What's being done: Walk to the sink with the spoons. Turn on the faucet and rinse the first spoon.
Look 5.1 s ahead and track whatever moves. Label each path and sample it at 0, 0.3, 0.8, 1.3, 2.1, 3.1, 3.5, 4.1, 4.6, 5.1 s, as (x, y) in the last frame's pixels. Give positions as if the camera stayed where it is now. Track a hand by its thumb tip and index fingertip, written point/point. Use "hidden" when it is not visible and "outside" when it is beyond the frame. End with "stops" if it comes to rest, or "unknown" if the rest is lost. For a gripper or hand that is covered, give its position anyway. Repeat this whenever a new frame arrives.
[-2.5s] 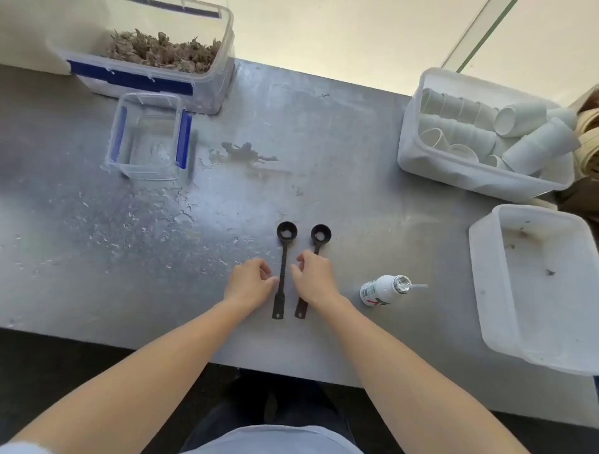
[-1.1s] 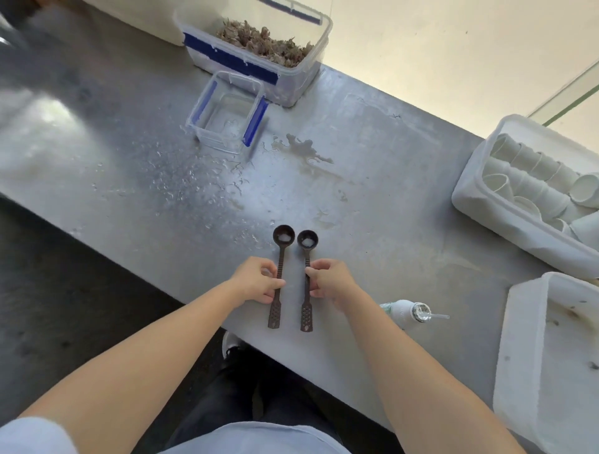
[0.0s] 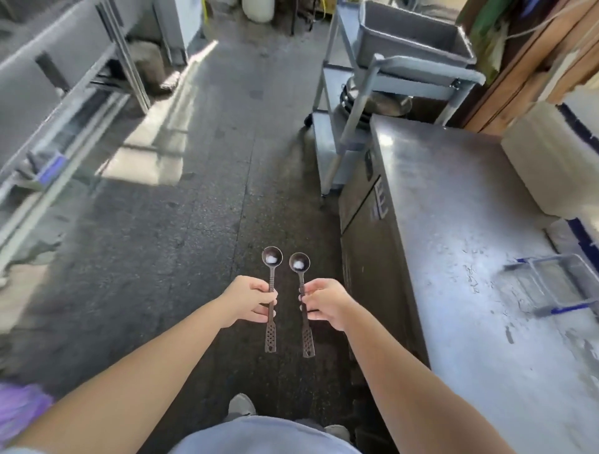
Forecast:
dark long-handled measuring spoon: (271, 296) (176, 299) (10, 319) outside outside outside outside outside outside outside
dark long-handled measuring spoon: (303, 301) (210, 295) (54, 288) outside outside outside outside outside outside outside
left hand: (277, 295)/(276, 296) (182, 302)/(183, 298) (23, 319)/(21, 311) outside outside outside outside outside outside outside
right hand: (306, 301)/(300, 293) (214, 294)/(207, 287) (62, 287)/(50, 289) outside outside outside outside outside outside outside

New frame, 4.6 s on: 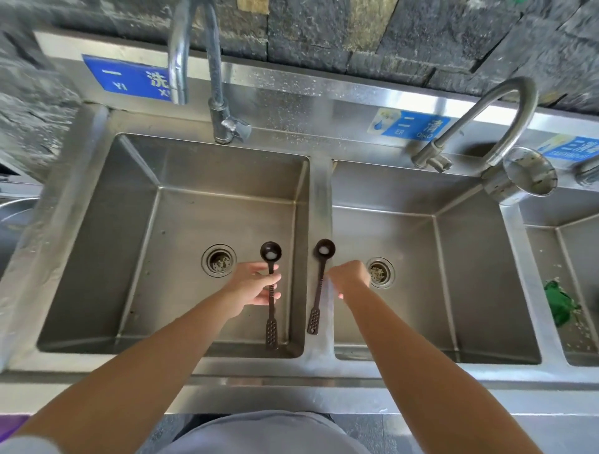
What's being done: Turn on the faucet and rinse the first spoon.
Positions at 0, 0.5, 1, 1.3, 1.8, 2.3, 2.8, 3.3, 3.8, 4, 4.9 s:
dark long-handled measuring spoon: (271, 291) (220, 245) (214, 213) (206, 210) (198, 230) (197, 245) (193, 257) (198, 267) (201, 245) (225, 231) (242, 175)
chrome faucet lever handle: (239, 130) (239, 130) (237, 125) (237, 124) (236, 123) (236, 121) (230, 121) stops
left hand: (281, 281)/(280, 271) (227, 221)/(232, 223) (214, 186)/(229, 193) (207, 182)/(220, 190) (199, 202)/(209, 211) (195, 216)/(204, 225) (193, 230)/(202, 237) (197, 241)/(207, 246) (202, 209)/(206, 210) (201, 201)/(208, 202) (196, 197)/(202, 200)
right hand: (335, 276)/(332, 278) (277, 182)/(272, 186) (226, 130)/(238, 137) (241, 135)/(235, 133) (243, 136)/(240, 132) (239, 131)/(239, 130) (242, 133)/(251, 142) (205, 228)/(199, 234) (195, 209)/(184, 213) (206, 215)/(210, 234) (212, 179)/(232, 187)

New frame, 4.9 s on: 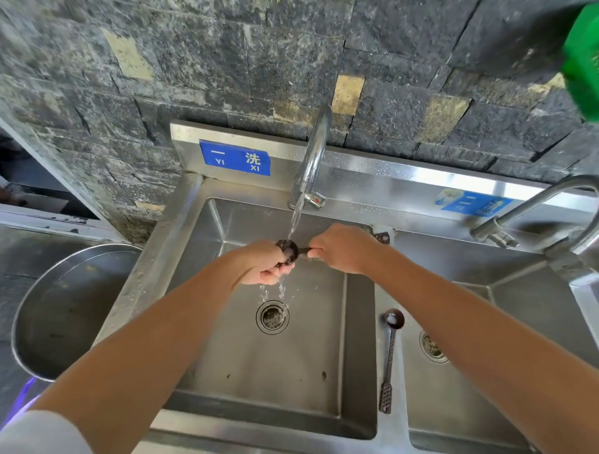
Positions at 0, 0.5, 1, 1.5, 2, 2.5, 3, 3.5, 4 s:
dark long-handled measuring spoon: (331, 246) (320, 235) (324, 221) (320, 276) (317, 287) (329, 266) (333, 275) (332, 273) (315, 233)
left hand: (285, 262)/(291, 266) (279, 256)/(273, 259) (280, 237)/(281, 240) (291, 249)/(298, 256) (290, 257)/(295, 264) (284, 268)/(299, 258) (295, 250)/(303, 245) (292, 263)/(301, 253) (293, 268)/(306, 258)
right hand: (308, 249)/(323, 256) (299, 246)/(305, 247) (309, 229)/(314, 233) (305, 262)/(302, 278) (304, 273)/(303, 290) (309, 258)/(321, 277) (306, 257)/(314, 282) (306, 258)/(319, 278) (302, 253)/(308, 253)

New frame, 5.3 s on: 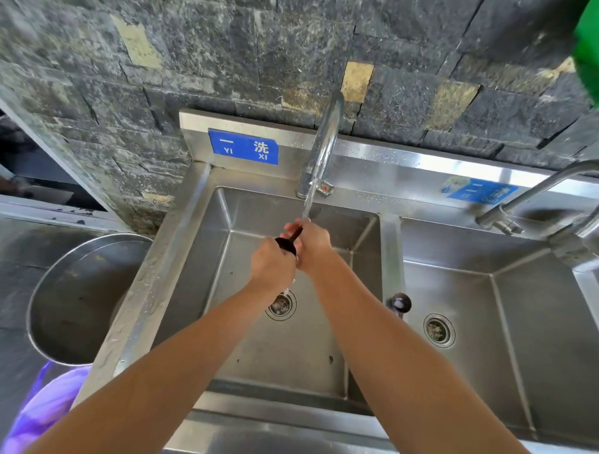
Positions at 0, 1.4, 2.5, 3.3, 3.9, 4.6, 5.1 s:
dark long-handled measuring spoon: (298, 232) (282, 257) (326, 262) (336, 256) (325, 261) (341, 259) (335, 260)
left hand: (284, 252)/(288, 256) (258, 281)/(262, 285) (294, 244)/(297, 235) (304, 237)/(308, 237) (306, 228)/(312, 226) (292, 248)/(312, 243) (292, 250)/(307, 247)
right hand: (300, 226)/(293, 225) (284, 238)/(282, 238) (354, 272)/(355, 282) (320, 243)/(324, 267) (309, 242)/(313, 274) (326, 247)/(343, 269) (318, 249)/(327, 268)

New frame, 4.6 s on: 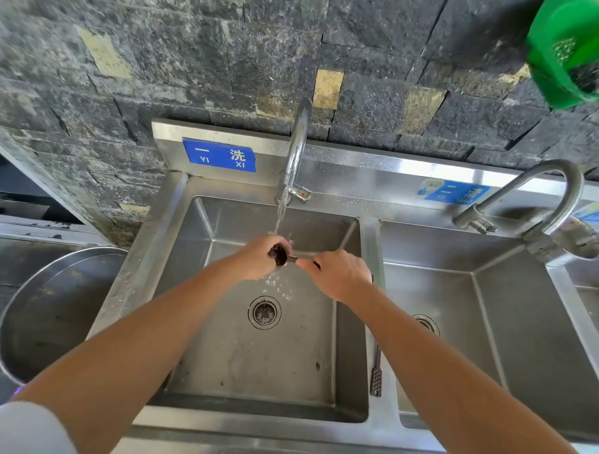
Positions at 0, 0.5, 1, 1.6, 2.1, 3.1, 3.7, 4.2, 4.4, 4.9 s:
dark long-handled measuring spoon: (318, 266) (312, 267) (300, 208) (275, 221) (293, 210) (289, 208) (294, 210) (300, 220) (309, 222) (314, 212)
left hand: (269, 257)/(288, 251) (270, 259)/(284, 254) (280, 250)/(291, 244) (276, 240)/(277, 269) (272, 229)/(284, 257) (263, 224)/(271, 237) (266, 220)/(282, 230) (284, 234)/(280, 240) (278, 236)/(272, 229) (276, 239)/(283, 241)
right hand: (301, 254)/(321, 276) (294, 256)/(305, 275) (289, 247)/(289, 252) (269, 238)/(265, 248) (295, 219)/(279, 240) (291, 219)/(268, 235) (272, 225)/(264, 227) (284, 227)/(279, 230) (289, 232)/(286, 229) (291, 229)/(288, 221)

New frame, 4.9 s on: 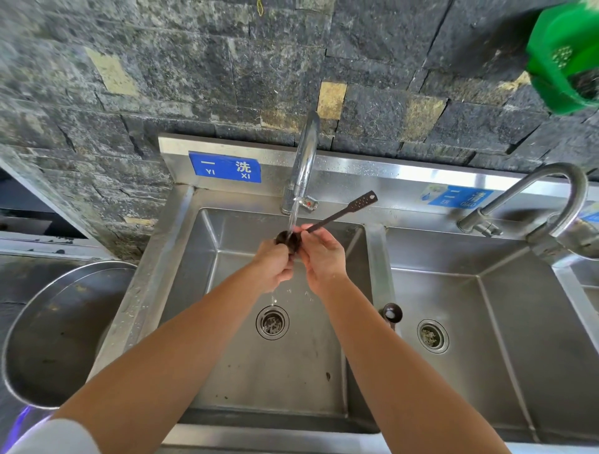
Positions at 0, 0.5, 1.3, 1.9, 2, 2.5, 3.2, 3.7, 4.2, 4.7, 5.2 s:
dark long-handled measuring spoon: (324, 222) (327, 230) (298, 242) (287, 240) (289, 244) (276, 253) (266, 255) (290, 256) (321, 252) (316, 290) (315, 284)
left hand: (286, 250)/(293, 251) (289, 242)/(292, 257) (262, 266)/(266, 274) (269, 272)/(274, 280) (267, 269)/(272, 276) (253, 280)/(254, 286) (249, 291)/(248, 295) (255, 285)/(255, 297) (281, 258)/(289, 258) (281, 237)/(290, 239) (285, 225)/(302, 245)
right hand: (301, 240)/(299, 232) (303, 244)/(301, 237) (283, 254)/(279, 254) (279, 249)/(273, 250) (288, 244)/(281, 244) (277, 245)/(270, 247) (278, 239)/(267, 240) (313, 222)/(306, 227) (360, 248)/(360, 251) (341, 326)/(335, 334) (337, 319)/(334, 323)

